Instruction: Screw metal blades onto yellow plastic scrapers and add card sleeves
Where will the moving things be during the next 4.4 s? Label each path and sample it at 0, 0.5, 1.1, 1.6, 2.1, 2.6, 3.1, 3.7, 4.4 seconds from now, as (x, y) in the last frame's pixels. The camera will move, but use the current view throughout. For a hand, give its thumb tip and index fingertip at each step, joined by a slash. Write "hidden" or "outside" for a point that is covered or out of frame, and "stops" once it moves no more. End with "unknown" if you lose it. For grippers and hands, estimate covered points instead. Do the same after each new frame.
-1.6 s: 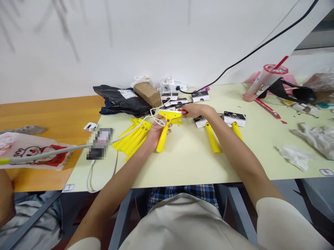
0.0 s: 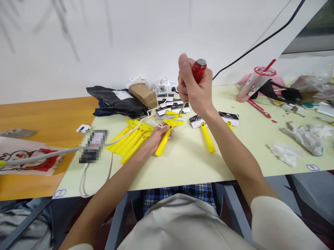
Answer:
red-handled screwdriver: (193, 83) (185, 88) (187, 88) (187, 90) (175, 90) (174, 93) (173, 94) (175, 95) (179, 94)
right hand: (175, 50)/(189, 82) (167, 64)/(182, 89) (176, 60)/(184, 86) (180, 66)/(182, 96) (167, 80)/(171, 80) (169, 92)/(167, 80) (171, 96)/(166, 78) (173, 92)/(164, 77) (175, 97)/(170, 74)

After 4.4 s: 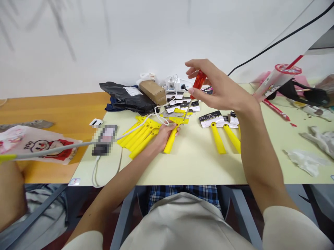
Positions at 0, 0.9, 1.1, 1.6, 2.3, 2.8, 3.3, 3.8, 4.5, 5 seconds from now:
red-handled screwdriver: (195, 92) (193, 92) (192, 92) (194, 91) (193, 92) (191, 94) (190, 89) (187, 92) (187, 96) (185, 96)
right hand: (190, 95)/(186, 70) (186, 98)/(182, 76) (188, 99)/(182, 78) (190, 98)/(187, 78) (191, 97)/(184, 77) (184, 99)/(185, 82) (186, 92)/(187, 72) (183, 94)/(182, 76) (181, 98)/(178, 80) (182, 95)/(176, 83)

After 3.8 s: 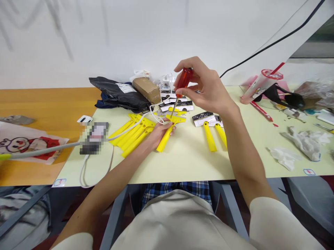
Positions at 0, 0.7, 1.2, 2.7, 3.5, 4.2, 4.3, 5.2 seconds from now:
red-handled screwdriver: (181, 90) (181, 94) (179, 94) (168, 85) (168, 88) (169, 94) (167, 92) (170, 92)
right hand: (177, 92)/(176, 74) (175, 95)/(172, 78) (176, 93)/(170, 81) (164, 89)/(162, 66) (158, 89)/(153, 66) (158, 101)/(159, 82) (158, 91)/(154, 74) (170, 87)/(159, 67)

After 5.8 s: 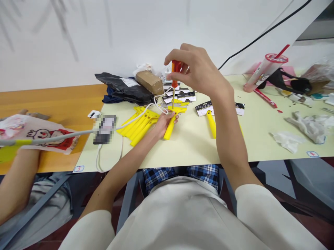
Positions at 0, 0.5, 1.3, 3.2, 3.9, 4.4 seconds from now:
red-handled screwdriver: (175, 79) (178, 78) (176, 82) (185, 123) (193, 87) (205, 81)
yellow plastic scraper: (172, 122) (171, 122) (171, 122) hidden (178, 127) (176, 120)
black and white card sleeve: hidden hidden hidden hidden (184, 93) (191, 85)
right hand: (168, 78)/(163, 67) (170, 76)/(168, 66) (173, 83)/(167, 73) (178, 131)/(172, 130) (193, 94)/(193, 91) (204, 88)/(204, 87)

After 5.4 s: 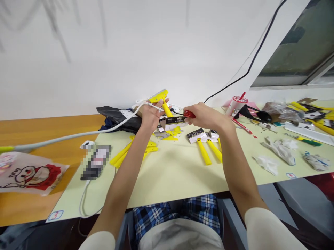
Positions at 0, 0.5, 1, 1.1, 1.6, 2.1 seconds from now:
red-handled screwdriver: (188, 114) (186, 112) (193, 109) (193, 110) (191, 110) (198, 106)
yellow plastic scraper: (164, 106) (173, 123) (180, 128) (182, 128) (182, 130) (184, 125)
black and white card sleeve: (175, 122) (172, 118) (181, 116) (182, 119) (182, 119) (184, 112)
left hand: (164, 99)/(158, 95) (169, 107)/(166, 101) unknown
right hand: (190, 120)/(190, 121) (185, 115)/(188, 117) (191, 114)/(192, 115) (192, 115)/(192, 116) (191, 116)/(191, 116) (194, 112)/(196, 111)

